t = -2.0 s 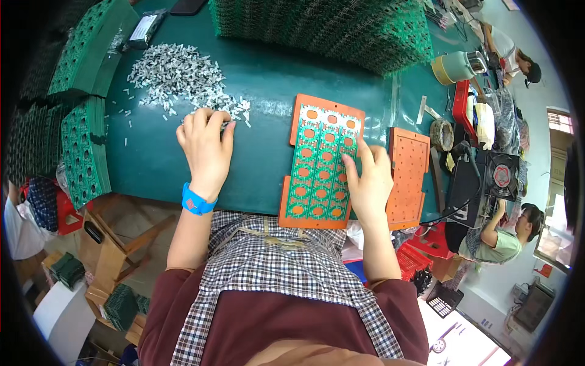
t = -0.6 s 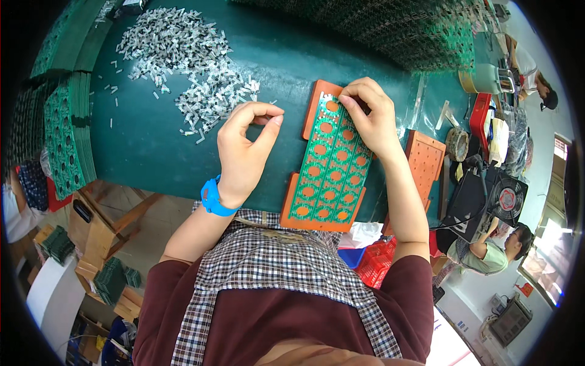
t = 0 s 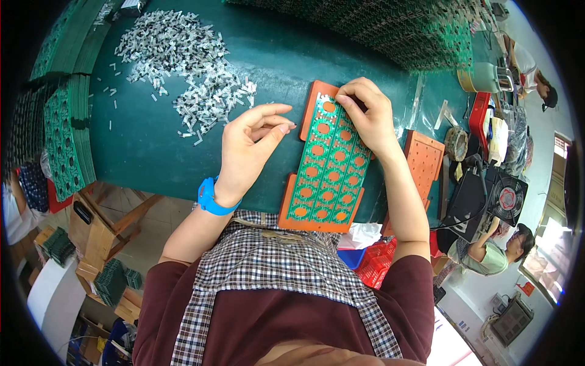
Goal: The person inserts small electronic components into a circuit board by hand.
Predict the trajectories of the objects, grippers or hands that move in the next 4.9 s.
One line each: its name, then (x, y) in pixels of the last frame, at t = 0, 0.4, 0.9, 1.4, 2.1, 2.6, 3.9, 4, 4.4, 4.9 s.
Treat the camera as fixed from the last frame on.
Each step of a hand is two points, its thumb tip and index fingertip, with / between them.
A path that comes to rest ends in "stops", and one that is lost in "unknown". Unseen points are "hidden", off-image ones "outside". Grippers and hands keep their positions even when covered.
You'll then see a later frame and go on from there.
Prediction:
bunch of small electronic components: (291, 126) (292, 126) (293, 125) (292, 126) (293, 126) hidden (301, 140) (301, 140) (304, 153) (312, 168)
left hand: (285, 126)/(287, 108) (285, 127)/(288, 108) (286, 125)/(288, 107) (286, 125)/(288, 107) (286, 125)/(288, 107) (301, 144)/(304, 115) (292, 140)/(298, 134) (292, 141)/(297, 134) (300, 150)/(303, 127) (307, 169)/(318, 146)
right hand: (341, 96)/(341, 94) (340, 99)/(341, 96) (340, 97)/(340, 96) (340, 98)/(340, 96) (336, 106)/(337, 102) (327, 138)/(327, 130) (330, 117)/(334, 112) (331, 118)/(335, 113) (329, 133)/(328, 123) (319, 168)/(318, 161)

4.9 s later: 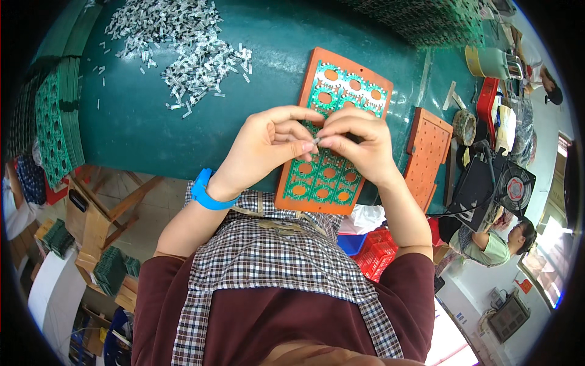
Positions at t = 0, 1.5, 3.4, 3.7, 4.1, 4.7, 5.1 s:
bunch of small electronic components: (314, 143) (298, 126) (279, 134) (284, 132) (290, 140) (293, 138) (295, 136)
left hand: (308, 144)/(319, 119) (290, 126)/(300, 108) (274, 132)/(277, 122) (276, 135)/(282, 116) (279, 142)/(288, 119) (282, 139)/(294, 120) (286, 137)/(295, 117)
right hand: (321, 143)/(320, 136) (327, 113)/(333, 107) (330, 136)/(330, 129) (333, 134)/(331, 128) (333, 127)/(331, 121) (333, 121)/(331, 112) (334, 119)/(332, 110)

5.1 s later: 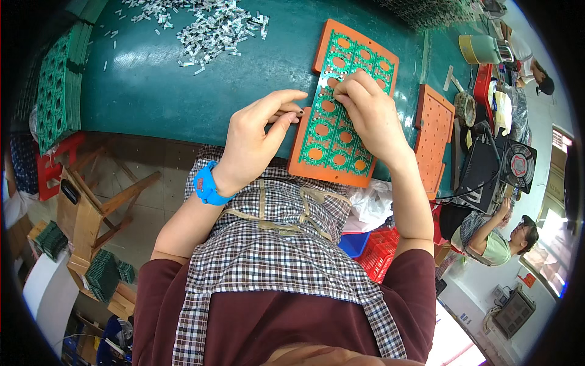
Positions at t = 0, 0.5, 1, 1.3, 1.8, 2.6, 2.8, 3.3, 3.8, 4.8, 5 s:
bunch of small electronic components: (300, 113) (301, 112) hidden hidden hidden (308, 102) (309, 104) hidden hidden (291, 116) (294, 119)
left hand: (290, 114)/(300, 93) (290, 112)/(295, 83) (309, 135)/(319, 99) (234, 49)/(229, 37) (272, 77)/(274, 60) (307, 108)/(314, 76) (308, 111)/(319, 79) (306, 101)/(309, 93) (307, 109)/(317, 97) (284, 108)/(288, 100) (288, 110)/(292, 96)
right hand: (339, 97)/(337, 88) (337, 111)/(334, 94) (328, 138)/(329, 129) (333, 117)/(338, 114) (330, 117)/(339, 112) (317, 106)/(317, 96) (317, 107)/(319, 99) (329, 93)/(329, 89) (351, 109)/(349, 105) (329, 132)/(333, 128) (328, 131)/(332, 126)

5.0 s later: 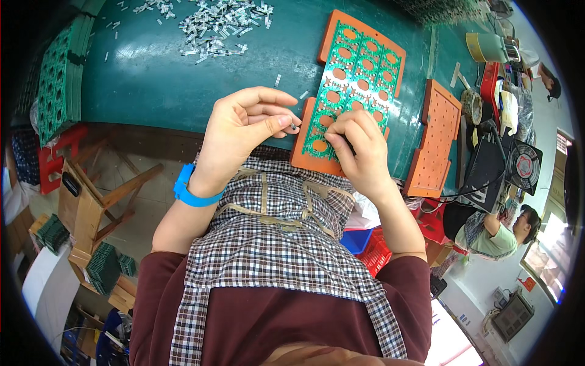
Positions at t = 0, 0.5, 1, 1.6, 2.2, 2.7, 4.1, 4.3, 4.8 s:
bunch of small electronic components: (294, 126) (319, 148) hidden hidden hidden hidden hidden hidden hidden
left hand: (288, 117)/(292, 102) (313, 140)/(317, 113) (317, 146)/(332, 131) (309, 134)/(319, 121) (321, 144)/(333, 124) (292, 89)/(288, 83) (302, 113)/(291, 90) (271, 96)/(263, 86) (288, 106)/(290, 99)
right hand: (329, 137)/(333, 132) (325, 152)/(333, 141) (358, 137)/(360, 133) (350, 145)/(354, 139) (352, 149)/(355, 145) (359, 126)/(360, 121) (367, 116)/(371, 113) (360, 111)/(365, 108) (360, 117)/(365, 112)

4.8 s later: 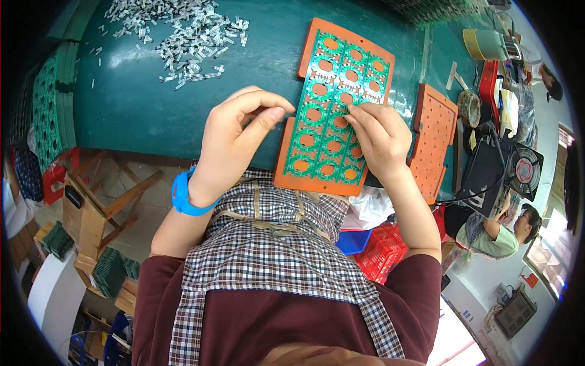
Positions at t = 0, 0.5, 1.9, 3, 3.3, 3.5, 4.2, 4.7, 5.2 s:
left hand: (274, 111)/(276, 102) (291, 120)/(295, 104) (208, 81)/(204, 76) (304, 127)/(311, 96) (291, 117)/(296, 97) (279, 103)/(287, 92) (280, 106)/(282, 102) (280, 104)/(286, 96) (281, 104)/(286, 95)
right hand: (350, 118)/(355, 112) (352, 113)/(353, 109) (358, 97)/(357, 94) (327, 132)/(329, 102) (335, 120)/(331, 105) (358, 91)/(354, 84) (370, 79)/(367, 76) (358, 72)/(356, 67) (355, 81)/(356, 70)

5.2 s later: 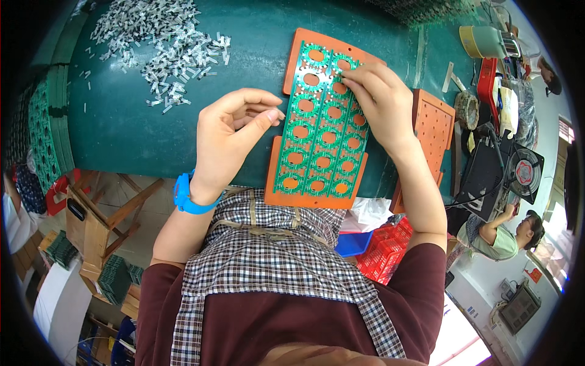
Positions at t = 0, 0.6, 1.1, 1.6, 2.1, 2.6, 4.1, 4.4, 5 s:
left hand: (273, 113)/(277, 104) (311, 129)/(318, 113) (294, 108)/(298, 103) (296, 110)/(298, 101) (302, 110)/(302, 87) (285, 98)/(281, 67) (292, 119)/(302, 89) (274, 102)/(282, 88) (292, 114)/(298, 101)
right hand: (348, 85)/(349, 74) (325, 136)/(326, 127) (356, 57)/(355, 54) (354, 59)/(355, 56) (344, 95)/(342, 74) (359, 87)/(361, 82) (357, 91)/(355, 86) (372, 86)/(374, 83) (371, 97)/(372, 86)

